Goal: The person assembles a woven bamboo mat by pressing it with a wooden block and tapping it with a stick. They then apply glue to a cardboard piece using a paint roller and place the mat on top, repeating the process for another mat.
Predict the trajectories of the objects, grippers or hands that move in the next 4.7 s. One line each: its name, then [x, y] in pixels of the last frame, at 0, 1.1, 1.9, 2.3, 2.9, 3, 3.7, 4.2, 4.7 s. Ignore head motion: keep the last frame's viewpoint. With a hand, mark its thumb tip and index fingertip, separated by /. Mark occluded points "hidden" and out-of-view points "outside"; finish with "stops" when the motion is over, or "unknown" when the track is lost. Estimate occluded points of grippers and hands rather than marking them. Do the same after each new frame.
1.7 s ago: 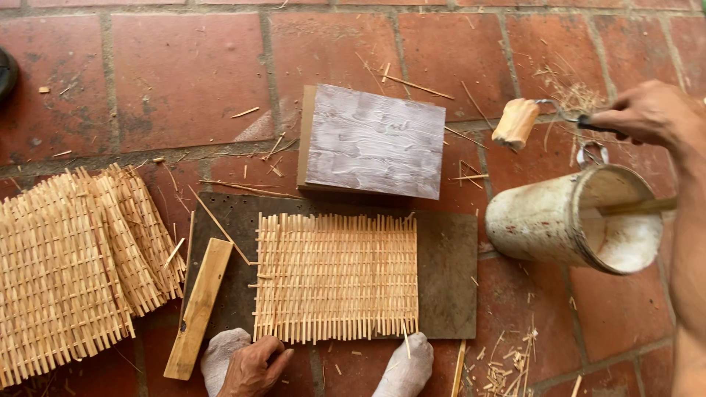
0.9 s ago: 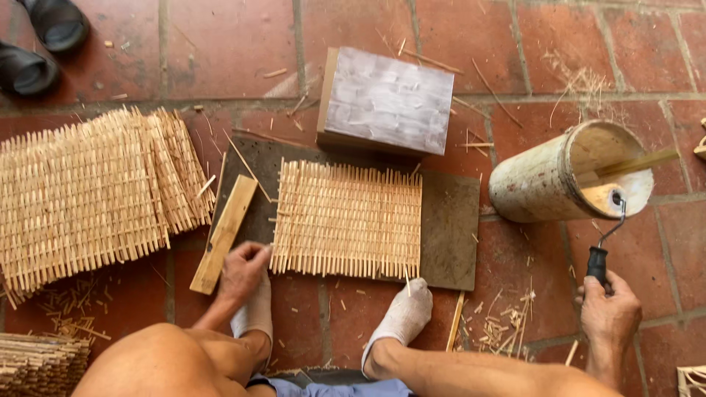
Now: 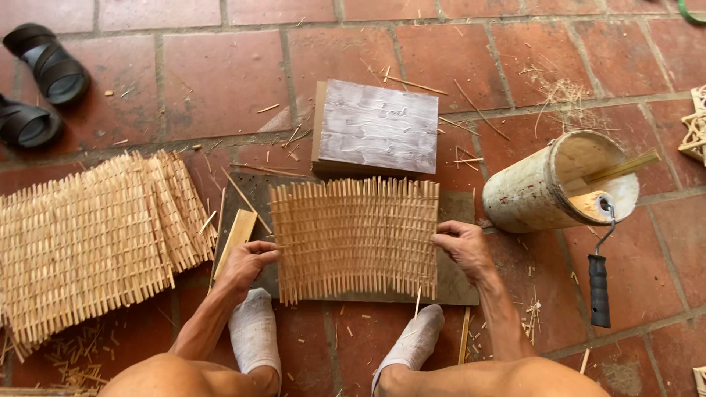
woven bamboo mat: [355, 239] [355, 133] [357, 130] [369, 142] [377, 180] [376, 191] [350, 243] [347, 246] [362, 246]
left hand: [278, 252]/[279, 248] [272, 120]/[259, 110] [286, 128]/[264, 106] [301, 139]/[284, 117] [304, 188]/[308, 183] [299, 203]/[305, 194] [275, 283]/[280, 271] [258, 304]/[261, 289] [279, 290]/[282, 277]
right hand: [433, 236]/[430, 230] [422, 161]/[422, 151] [420, 152]/[419, 153] [432, 167]/[432, 165] [451, 218]/[450, 209] [455, 228]/[454, 218] [447, 253]/[451, 241] [445, 250]/[448, 236] [465, 253]/[467, 244]

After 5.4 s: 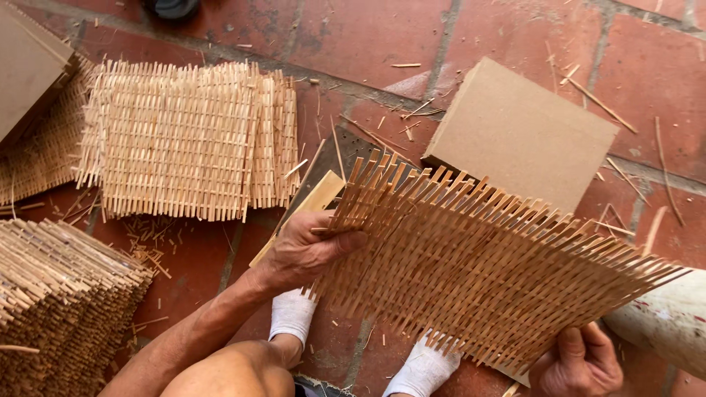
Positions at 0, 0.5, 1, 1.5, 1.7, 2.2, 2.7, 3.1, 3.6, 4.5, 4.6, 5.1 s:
woven bamboo mat: [474, 267] [497, 270] [446, 288] [437, 253] [451, 229] [463, 222] [476, 223] [469, 226] [459, 225] [443, 260] [452, 267] [348, 144]
left hand: [362, 240]/[374, 232] [368, 247]/[384, 236] [318, 258]/[331, 249] [286, 223]/[292, 226] [308, 195]/[314, 192] [363, 198]/[370, 187] [375, 205]/[381, 194] [369, 213]/[376, 198] [347, 206]/[348, 199] [329, 232]/[337, 223] [335, 239]/[345, 231] [170, 205]/[176, 173]
right hand: [571, 327]/[577, 318] [613, 348]/[618, 337] [594, 365]/[604, 351] [597, 335]/[603, 323] [626, 317]/[634, 303] [594, 285]/[603, 276] [604, 281]/[611, 271] [600, 282]/[609, 273] [605, 290]/[617, 269] [584, 338]/[611, 314] [591, 344]/[619, 316] [525, 127]/[521, 78]

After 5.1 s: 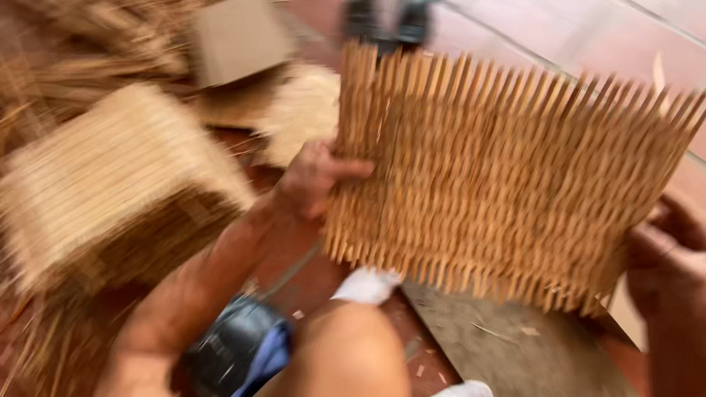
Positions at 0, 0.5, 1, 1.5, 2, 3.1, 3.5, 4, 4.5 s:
woven bamboo mat: [491, 182] [238, 140] [160, 131] [96, 174] [75, 182] [114, 175] [129, 171] stops
left hand: [358, 166]/[369, 149] [153, 174]/[148, 160] [78, 169]/[74, 165] [19, 201]/[21, 187] outside/[4, 194] [48, 200]/[45, 188] [54, 199]/[42, 194] [61, 203]/[49, 197] [42, 192]/[65, 168]
right hand: [633, 231]/[642, 194] [365, 107]/[360, 90] [288, 91]/[279, 86] [193, 119]/[179, 108] [180, 115]/[168, 106] [205, 112]/[197, 111] [225, 108]/[220, 113] [217, 108]/[211, 114] [210, 112]/[210, 118]

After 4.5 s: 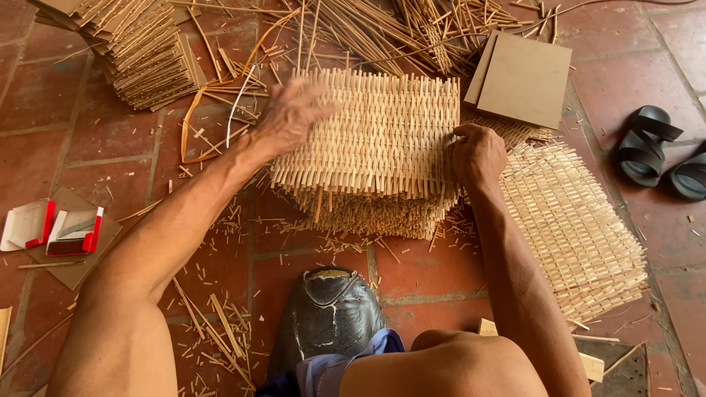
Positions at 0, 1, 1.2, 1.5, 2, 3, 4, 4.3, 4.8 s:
woven bamboo mat: [370, 132] [352, 138] [346, 141] [384, 150] stops
woven bamboo mat: [565, 226] [565, 226] [565, 226] [565, 226] [565, 226] [565, 226] [524, 210] [528, 213] [643, 280]
left hand: [311, 105]/[341, 100] [381, 141]/[382, 112] [378, 139]/[379, 112] [375, 144]/[373, 115] [372, 155]/[361, 113] [499, 275]/[488, 272] [472, 217]/[462, 201] [468, 201]/[458, 201] [523, 245]/[529, 242]
right hand: [461, 127]/[452, 130] [471, 119]/[464, 111] [430, 91]/[441, 64] [384, 131]/[400, 103] [383, 131]/[400, 101] outside outside unknown

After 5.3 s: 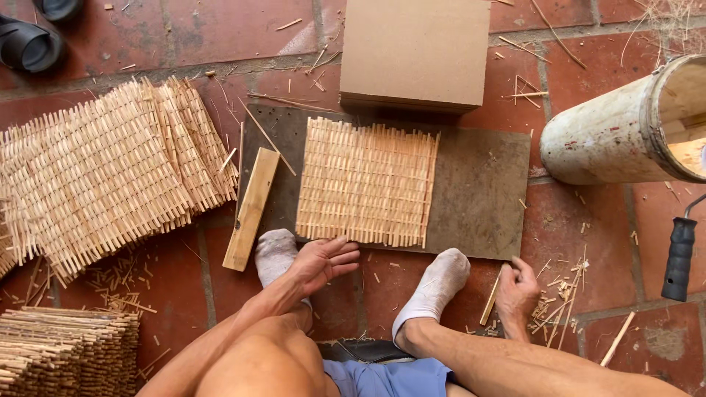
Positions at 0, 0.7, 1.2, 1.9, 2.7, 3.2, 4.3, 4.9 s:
flat wooden block: [252, 210] [254, 201] [251, 200] [379, 182] [369, 182] stops
flat bamboo stick: [491, 297] [491, 297] [495, 292] [499, 288] [500, 293] [502, 288] [474, 134] [482, 133]
left hand: [340, 239]/[348, 242] [257, 229]/[236, 209] [255, 227]/[232, 206] [346, 188]/[350, 167] [373, 190]/[381, 171] [370, 204]/[382, 183] [377, 212]/[392, 189] [379, 212]/[399, 194]
right hand: [505, 265]/[511, 258] [475, 205]/[476, 194] [478, 214]/[479, 204] [478, 303]/[493, 297] [488, 308]/[498, 308] [485, 308]/[490, 308] [457, 140]/[452, 137] [455, 139]/[448, 138]

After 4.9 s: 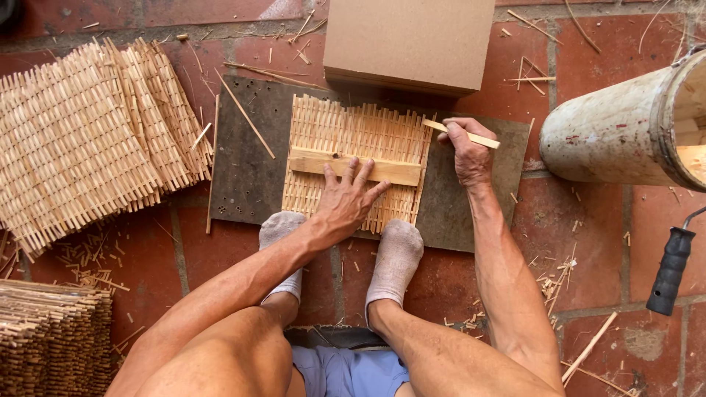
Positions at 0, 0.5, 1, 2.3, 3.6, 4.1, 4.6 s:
flat bamboo stick: [462, 133] [446, 131] [428, 126] [391, 121] [368, 114] [387, 110] [405, 117]
right hand: [450, 124]/[443, 122] [434, 124]/[429, 123] [415, 119]/[410, 120] [379, 112]/[375, 110] [349, 106]/[345, 104] [374, 98]/[367, 97] [391, 105]/[385, 107]

